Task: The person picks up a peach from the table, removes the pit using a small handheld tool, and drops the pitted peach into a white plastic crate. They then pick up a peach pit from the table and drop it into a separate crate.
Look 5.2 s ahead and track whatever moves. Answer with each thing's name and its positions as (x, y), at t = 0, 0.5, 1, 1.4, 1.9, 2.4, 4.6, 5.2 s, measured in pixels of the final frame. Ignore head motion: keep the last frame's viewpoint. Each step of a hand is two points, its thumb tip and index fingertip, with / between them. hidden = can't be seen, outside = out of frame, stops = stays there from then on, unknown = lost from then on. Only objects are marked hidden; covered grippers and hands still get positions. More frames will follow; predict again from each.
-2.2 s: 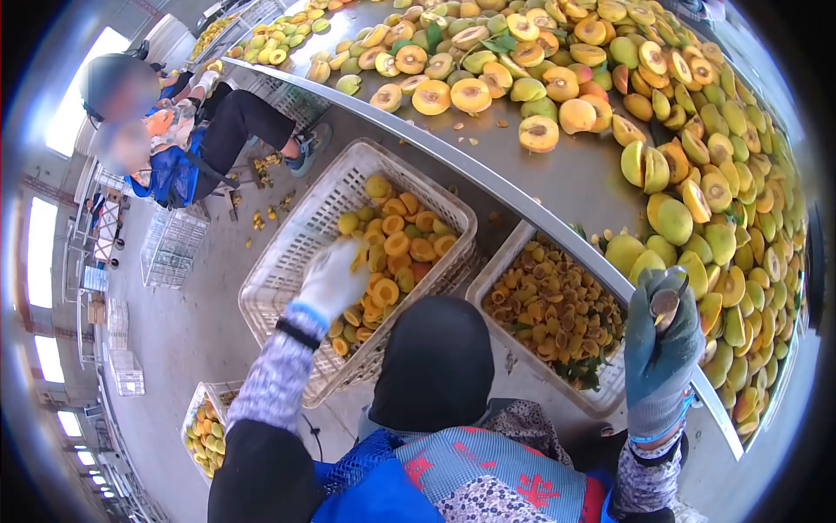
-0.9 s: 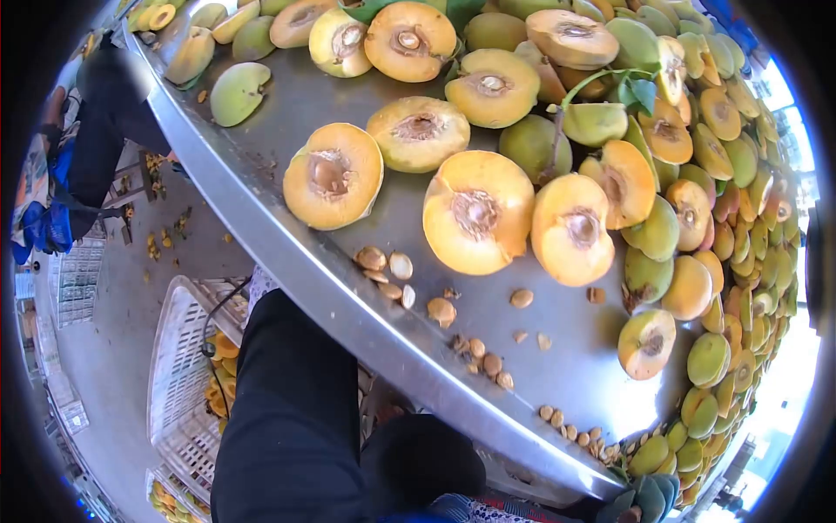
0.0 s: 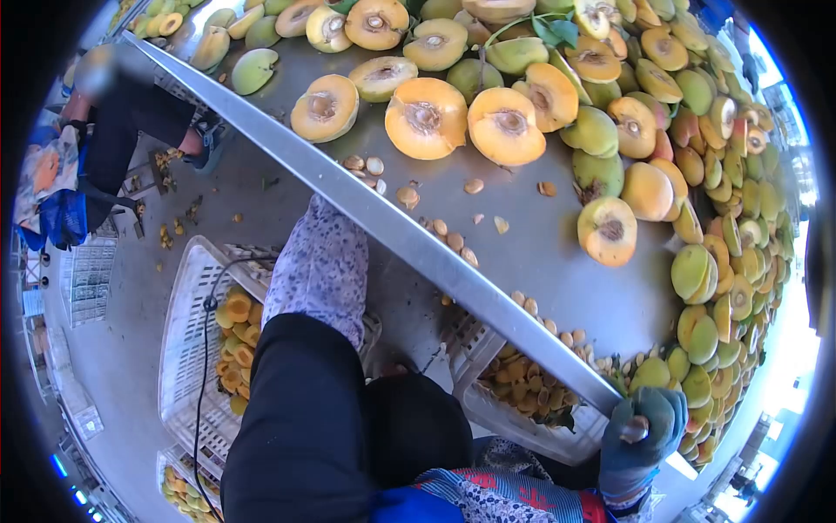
small metal pitting tool: (635, 429) (642, 403) (713, 504) (694, 479) (658, 486) (637, 492) hidden outside
white plastic crate of peach halves: (222, 346) (222, 346) (222, 346) (276, 356) (325, 291) (296, 352) stops
orange-yellow peach half: hidden hidden hidden hidden hidden hidden (702, 175) (758, 338)
left hand: (412, 157)/(415, 162) (243, 409)/(272, 333) (330, 287)/(336, 289) (400, 260)/(328, 246) (426, 268)/(414, 244) (325, 388)/(315, 358) (714, 233)/(697, 154) (784, 346)/(783, 303)
right hand: (628, 401)/(642, 398) (632, 403)/(645, 402) (701, 497)/(720, 481) (682, 470)/(679, 459) (645, 472)/(641, 466) (618, 483)/(621, 485) outside outside

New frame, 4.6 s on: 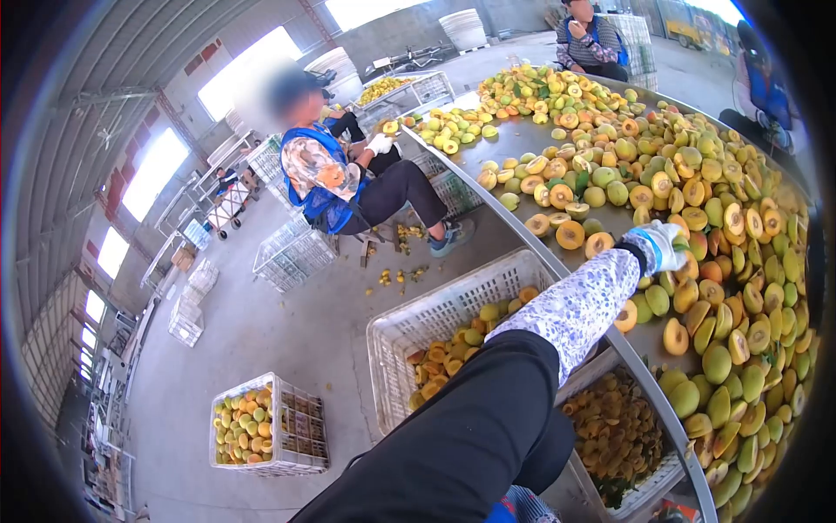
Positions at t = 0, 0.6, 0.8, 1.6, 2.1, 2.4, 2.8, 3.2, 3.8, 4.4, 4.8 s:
small metal pitting tool: hidden outside outside (727, 502) (672, 470) (666, 450) (653, 444) (642, 451) (649, 463) (639, 479) (632, 450)
orange-yellow peach half: (679, 243) (698, 283) (722, 358) (718, 475) (676, 438) (670, 440) (661, 436) (656, 449) (657, 458) (618, 380) (657, 429)
left hand: (689, 268)/(683, 237) (716, 274)/(717, 263) (722, 337)/(740, 328) (683, 485)/(726, 406) (689, 427)/(707, 399) (679, 394)/(702, 408) (668, 389)/(688, 407) (682, 401)/(684, 433) (684, 412)/(685, 452) (609, 327)/(641, 342) (672, 375)/(684, 390)
right hand: (651, 522)/(660, 515) outside outside/(675, 522) (716, 490)/(719, 478) (660, 475)/(666, 471) (649, 460)/(653, 461) (636, 454)/(640, 452) (628, 459)/(627, 454) (644, 474)/(605, 501) (630, 479)/(630, 487) (622, 472)/(630, 471)

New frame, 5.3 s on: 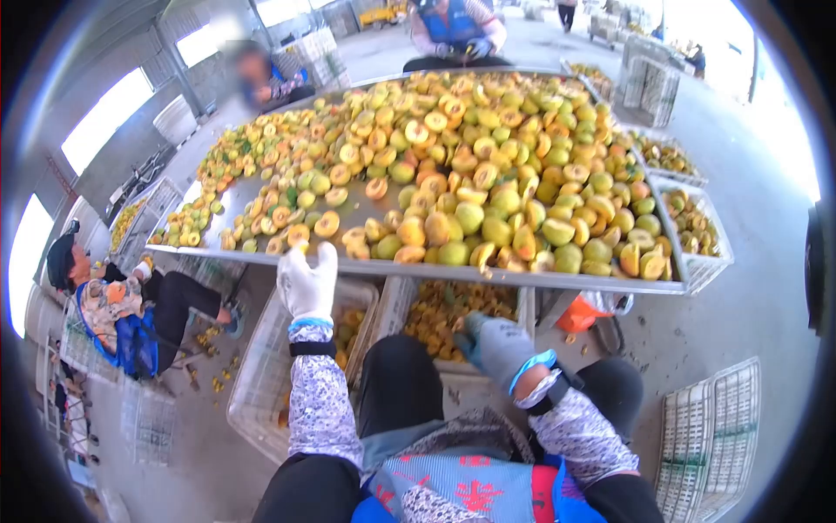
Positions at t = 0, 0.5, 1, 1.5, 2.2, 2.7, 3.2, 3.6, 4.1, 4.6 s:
small metal pitting tool: (460, 326) (462, 295) (508, 236) (465, 275) (452, 289) (460, 303) (459, 293) (454, 297) (470, 306) (469, 317)
orange-yellow peach half: hidden (374, 237) (468, 255) (455, 266) (451, 278) (456, 284) (460, 284) (453, 286) (470, 288) (419, 274)
left hand: (329, 248)/(307, 245) (378, 222)/(377, 212) (452, 234)/(473, 231) (435, 236)/(472, 241) (441, 239)/(473, 245) (447, 243)/(477, 251) (448, 245)/(481, 249) (451, 248)/(486, 262) (457, 247)/(491, 253) (394, 242)/(423, 231)
right hand: (462, 336)/(471, 332) (456, 308)/(464, 304) (495, 255)/(486, 265) (461, 289)/(464, 291) (457, 295)/(448, 331) (456, 301)/(453, 335) (460, 302)/(454, 339) (461, 304)/(457, 344) (464, 303)/(461, 338) (458, 323)/(464, 337)

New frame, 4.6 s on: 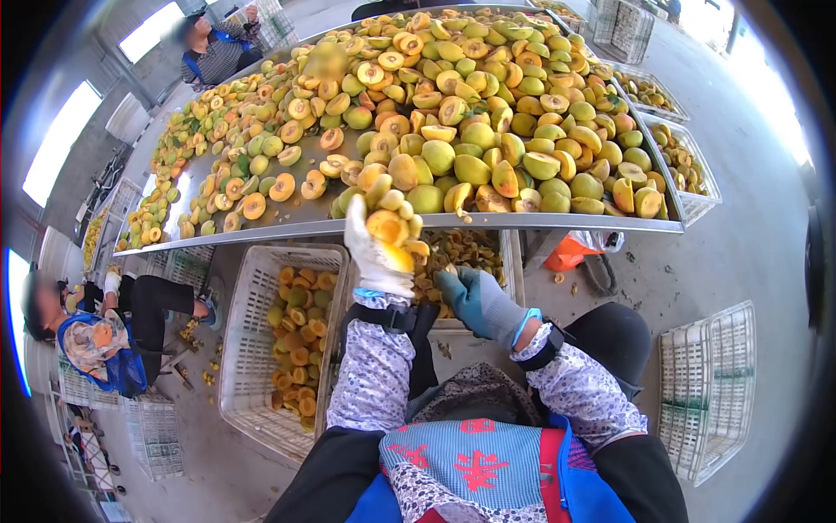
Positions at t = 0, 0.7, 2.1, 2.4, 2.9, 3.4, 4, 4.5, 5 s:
small metal pitting tool: (451, 269) (435, 261) (431, 231) (432, 227) (420, 238) (464, 250) (437, 231) (437, 216) (435, 230)
yellow peach half: hidden (344, 184) (425, 220) (432, 219) (420, 230) hidden hidden hidden hidden
green-yellow peach half: hidden hidden (352, 184) (352, 184) (352, 184) (352, 184) (345, 171) (432, 205) (433, 214)
left hand: (353, 196)/(385, 178) (384, 195)/(368, 188) (390, 188)/(433, 187) (411, 180)/(449, 179) (398, 180)/(437, 170) (271, 214)/(264, 211) (363, 168)/(346, 153) (396, 181)/(433, 171) (401, 187)/(432, 170)
right hand: (439, 278)/(448, 292) (436, 280)/(449, 276) (427, 244)/(424, 258) (437, 237)/(433, 279) (431, 242)/(433, 290) (455, 263)/(468, 262) (434, 246)/(432, 252) (431, 231)/(432, 232) (431, 246)/(428, 254)

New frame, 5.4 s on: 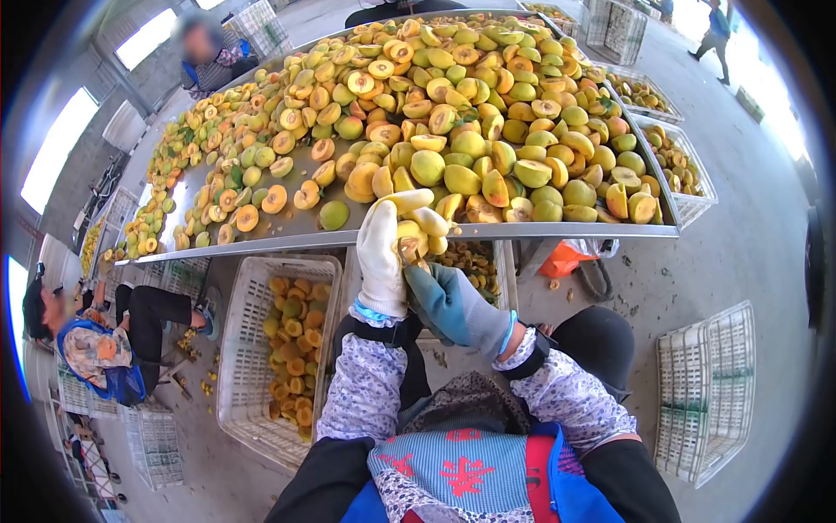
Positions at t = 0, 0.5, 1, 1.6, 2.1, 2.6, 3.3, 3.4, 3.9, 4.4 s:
small metal pitting tool: (415, 259) (407, 262) (434, 274) (427, 253) (425, 233) (420, 246) (424, 267) (427, 266) (413, 262) (422, 272)
green-skinned peach half: (333, 216) (333, 216) (333, 216) (333, 194) (416, 225) (414, 234) (420, 246) (422, 246) (420, 249) (432, 253)
left hand: (382, 203)/(421, 199) (368, 197)/(401, 188) (261, 240)/(246, 241) (336, 182)/(338, 168) (372, 195)/(415, 188) (372, 202)/(416, 196) (390, 199)/(435, 222) (388, 199)/(435, 219) (378, 203)/(429, 221) (436, 210)/(454, 248)
right hand: (410, 268)/(410, 301) (416, 269)/(428, 317) (430, 283)/(440, 282) (422, 268)/(429, 263) (418, 255)/(416, 253) (413, 260)/(406, 263) (414, 267)/(422, 307) (415, 268)/(420, 306) (417, 266)/(422, 316) (426, 270)/(436, 319)

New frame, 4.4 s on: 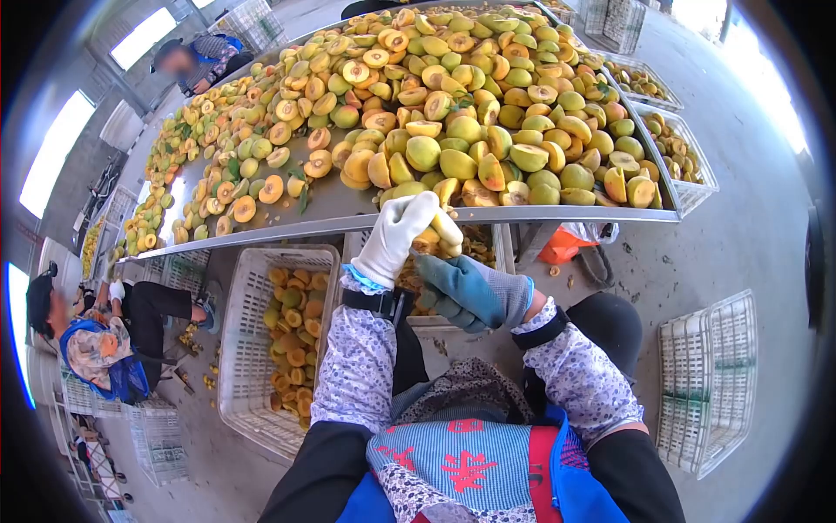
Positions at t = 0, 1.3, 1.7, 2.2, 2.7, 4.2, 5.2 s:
small metal pitting tool: (417, 255) (427, 255) (421, 249) (446, 206) (413, 191) (416, 231) (403, 242)
yellow peach half: hidden (345, 152) (314, 161) (376, 166) (385, 175) (404, 210) (401, 222)
left hand: (430, 192)/(449, 231) (375, 186)/(370, 151) (334, 153)/(325, 148) (356, 150)/(371, 137) (382, 167)/(384, 142) (374, 174)/(407, 166) (364, 169)/(405, 172)
right hand: (420, 253)/(432, 303) (423, 274)/(436, 268) (418, 269)/(429, 261) (433, 221)/(438, 226) (409, 213)/(422, 219) (407, 235)/(403, 249) (400, 251)/(401, 277)

